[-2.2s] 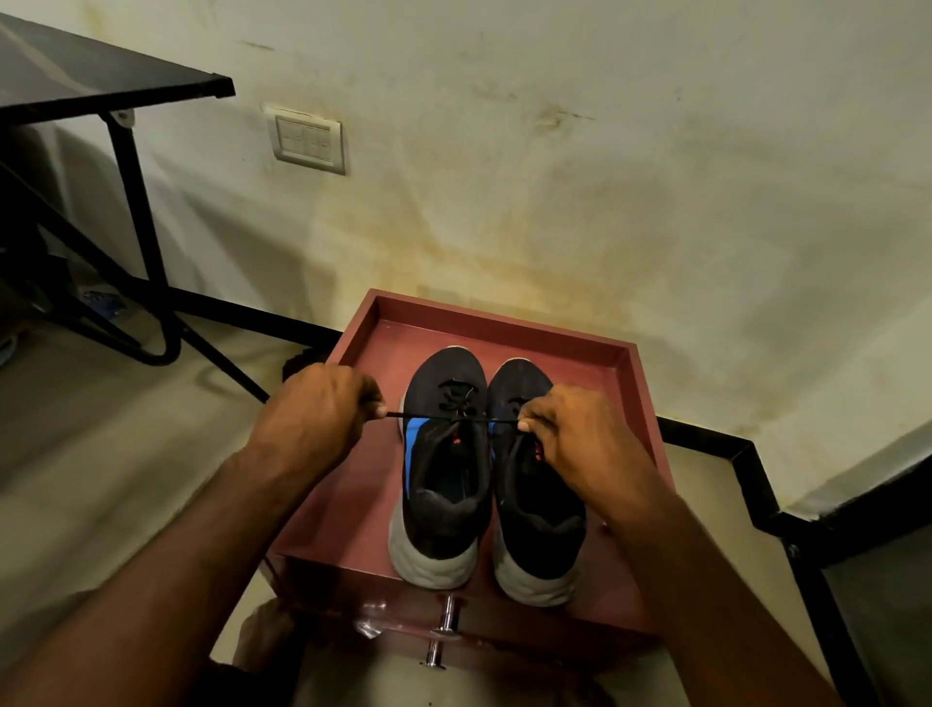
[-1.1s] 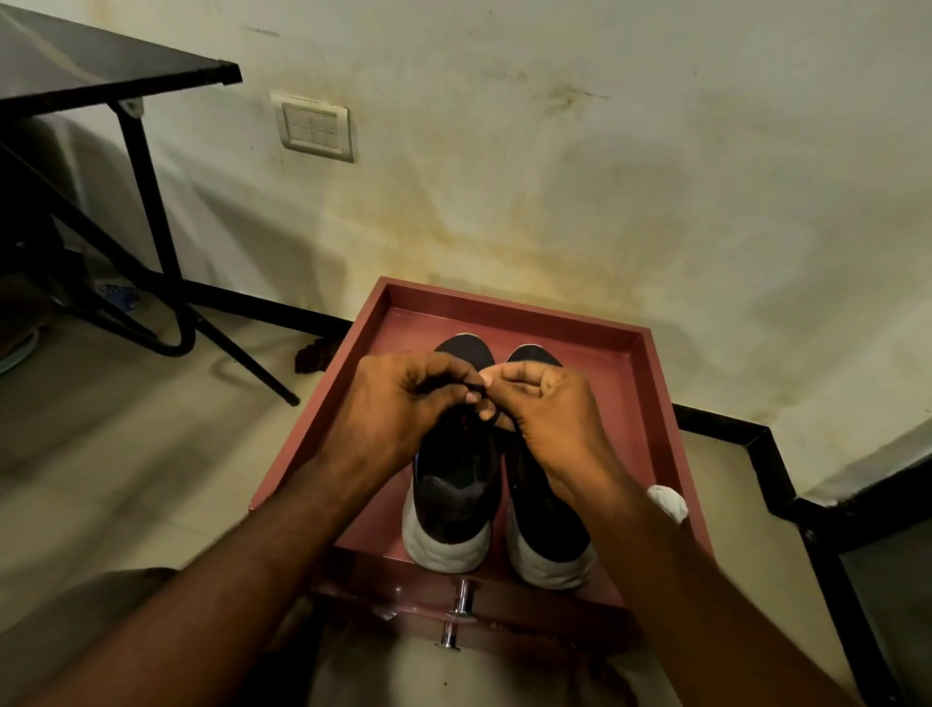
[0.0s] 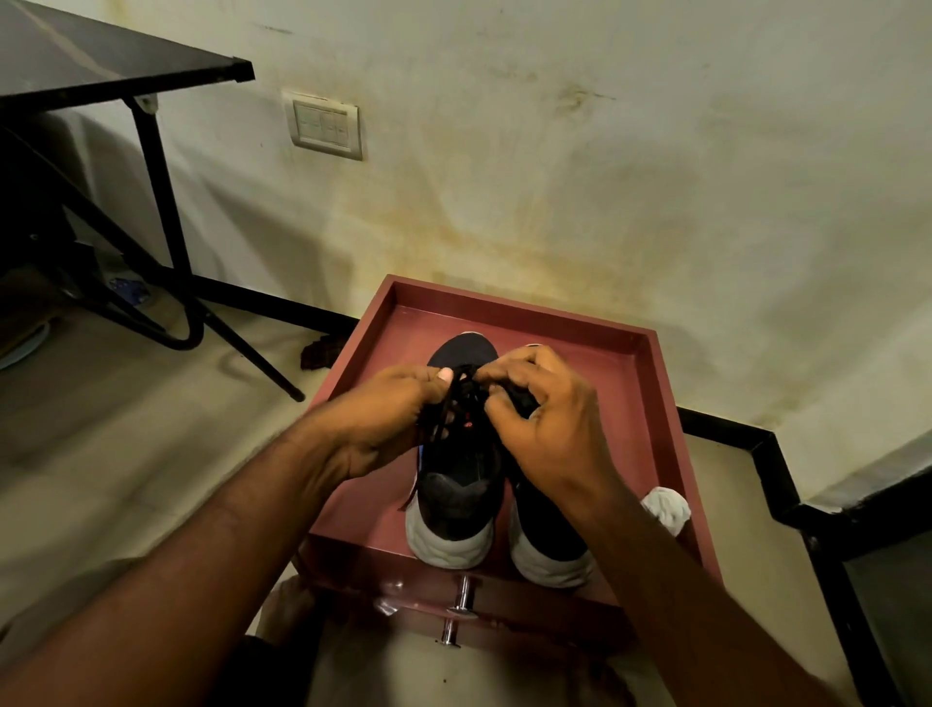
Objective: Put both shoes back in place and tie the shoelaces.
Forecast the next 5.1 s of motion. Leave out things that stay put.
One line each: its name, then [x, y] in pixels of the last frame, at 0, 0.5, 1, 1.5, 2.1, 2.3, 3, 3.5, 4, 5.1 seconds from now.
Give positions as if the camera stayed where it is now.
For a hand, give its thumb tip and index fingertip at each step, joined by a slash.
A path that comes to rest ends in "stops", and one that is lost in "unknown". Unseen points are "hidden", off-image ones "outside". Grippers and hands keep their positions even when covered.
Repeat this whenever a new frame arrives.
black sneaker with blue logo and white sole: [457, 452] [460, 452] [460, 453] [458, 453] [435, 452] [453, 446] stops
black sneaker with red tongue logo and white sole: [546, 469] [546, 469] [546, 469] [553, 467] [558, 470] [562, 470] [564, 465] [577, 465] [563, 468] [566, 470]
left hand: [453, 384]/[472, 403] [457, 361]/[454, 332] [411, 380]/[406, 349] [472, 427]/[416, 426] [438, 409]/[412, 393] [550, 418]/[539, 415] [551, 402]/[553, 409] [483, 296]/[493, 283] [546, 403]/[499, 431] [568, 416]/[576, 373]
right hand: [494, 386]/[481, 368] [504, 358]/[510, 389] [550, 397]/[568, 420] [572, 403]/[599, 418] [572, 434]/[602, 445] [589, 411]/[629, 463] [581, 411]/[576, 417] [680, 358]/[683, 343] [581, 406]/[619, 455] [565, 387]/[575, 377]

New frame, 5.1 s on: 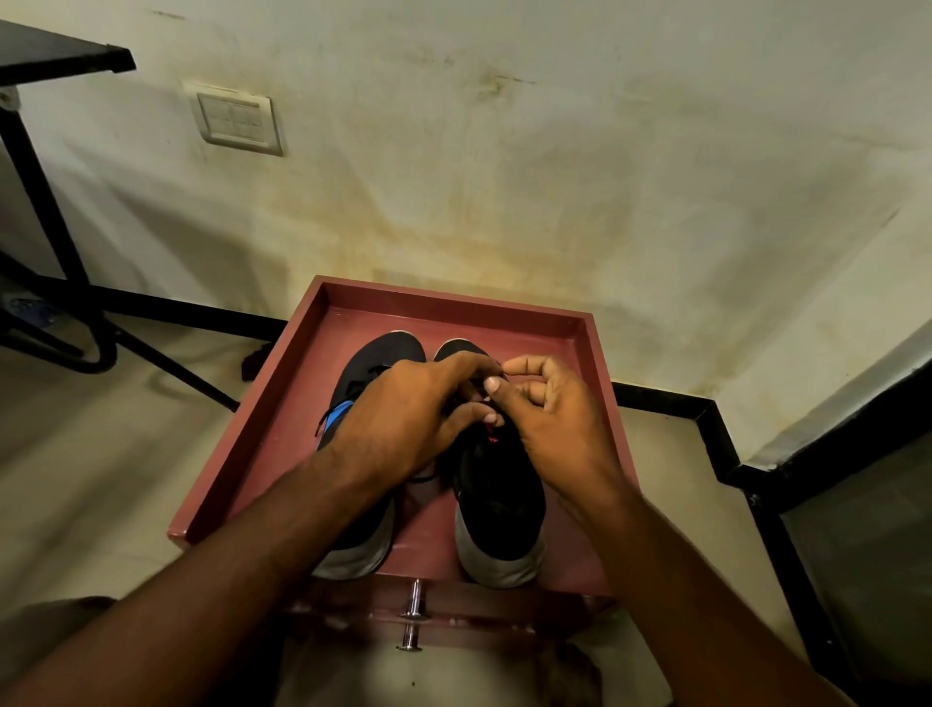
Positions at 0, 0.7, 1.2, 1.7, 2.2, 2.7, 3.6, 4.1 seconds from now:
left hand: [494, 409]/[499, 363] [471, 389]/[466, 415] [457, 377]/[456, 397] [465, 380]/[463, 397] [438, 386]/[428, 393] [465, 359]/[476, 358] [477, 380]/[469, 361] [466, 365]/[463, 357]
right hand: [491, 378]/[501, 368] [479, 422]/[469, 409] [644, 332]/[643, 346] [484, 425]/[480, 395] [553, 389]/[546, 413] [571, 336]/[552, 355] [520, 359]/[497, 360] [514, 370]/[507, 341]

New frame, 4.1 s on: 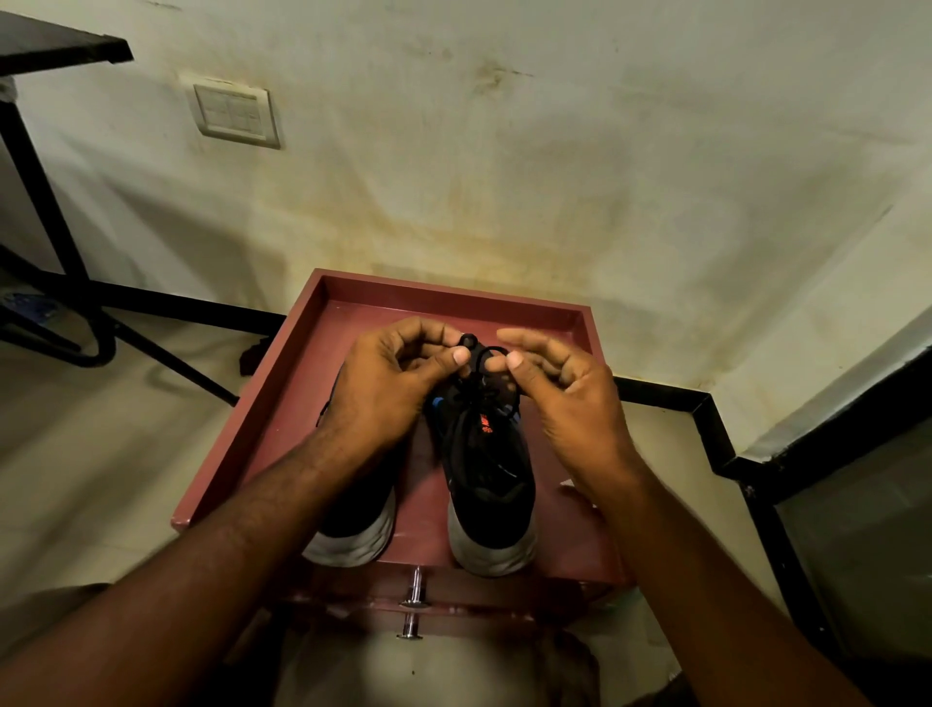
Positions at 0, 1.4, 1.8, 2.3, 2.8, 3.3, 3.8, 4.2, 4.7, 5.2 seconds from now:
left hand: [466, 354]/[463, 346] [457, 352]/[455, 346] [459, 352]/[457, 345] [455, 349]/[454, 342] [460, 352]/[459, 345] [462, 354]/[460, 346] [459, 351]/[456, 343] [458, 347]/[454, 341] [472, 362]/[471, 348] [491, 396]/[494, 379]
right hand: [514, 359]/[506, 331] [619, 325]/[597, 353] [577, 343]/[596, 310] [527, 406]/[535, 371] [565, 324]/[547, 357] [546, 355]/[534, 355] [528, 408]/[491, 374] [522, 398]/[536, 433] [507, 364]/[488, 346] [484, 387]/[498, 353]

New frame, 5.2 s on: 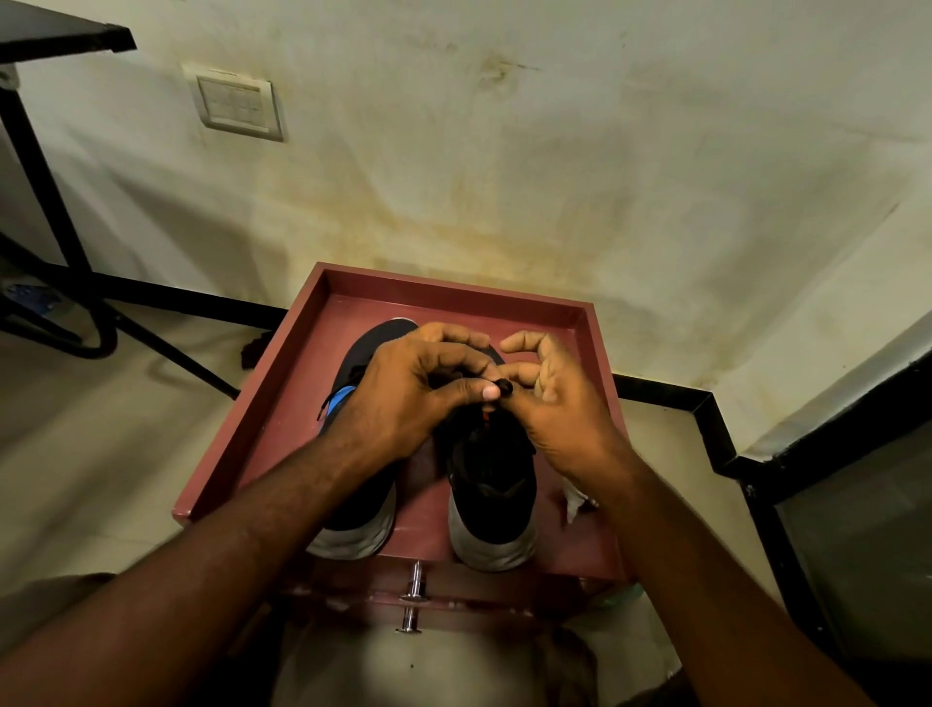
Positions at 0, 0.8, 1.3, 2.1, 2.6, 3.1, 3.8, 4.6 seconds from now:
black sneaker with blue logo and white sole: [366, 440] [366, 440] [366, 440] [366, 440] [366, 440] [366, 440] [366, 440] [401, 433]
left hand: [493, 391]/[496, 374] [469, 376]/[465, 407] [473, 366]/[471, 390] [431, 386]/[428, 372] [430, 385]/[420, 367] [427, 381]/[421, 365] [365, 590]/[335, 436] [411, 494]/[411, 442]
right hand: [486, 382]/[500, 348] [484, 380]/[487, 371] [496, 377]/[502, 387] [556, 399]/[573, 416] [557, 403]/[574, 412] [544, 404]/[561, 424] [487, 570]/[491, 470] [485, 497]/[484, 456]

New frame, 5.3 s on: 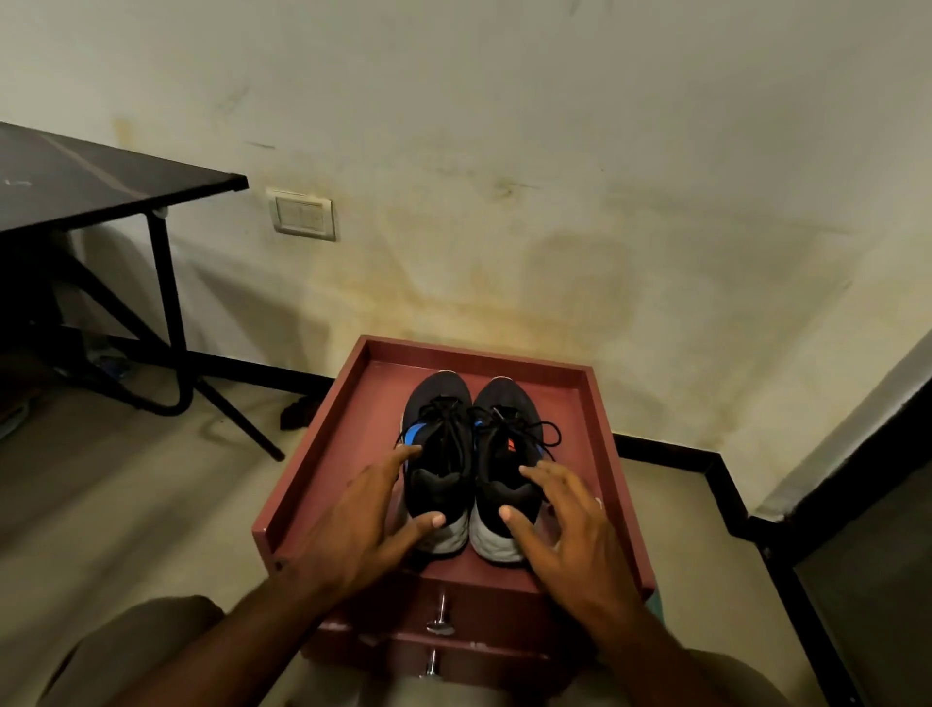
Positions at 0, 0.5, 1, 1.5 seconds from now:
black sneaker with blue logo and white sole: [435, 462] [437, 446] [429, 428] [430, 432]
black sneaker with red tongue logo and white sole: [505, 468] [503, 451] [491, 433] [493, 440]
left hand: [443, 516]/[420, 441] [449, 489]/[438, 462] [437, 476]/[428, 452] [435, 489]/[414, 418]
right hand: [507, 509]/[520, 466] [487, 491]/[502, 481] [471, 470]/[490, 461] [495, 491]/[513, 430]

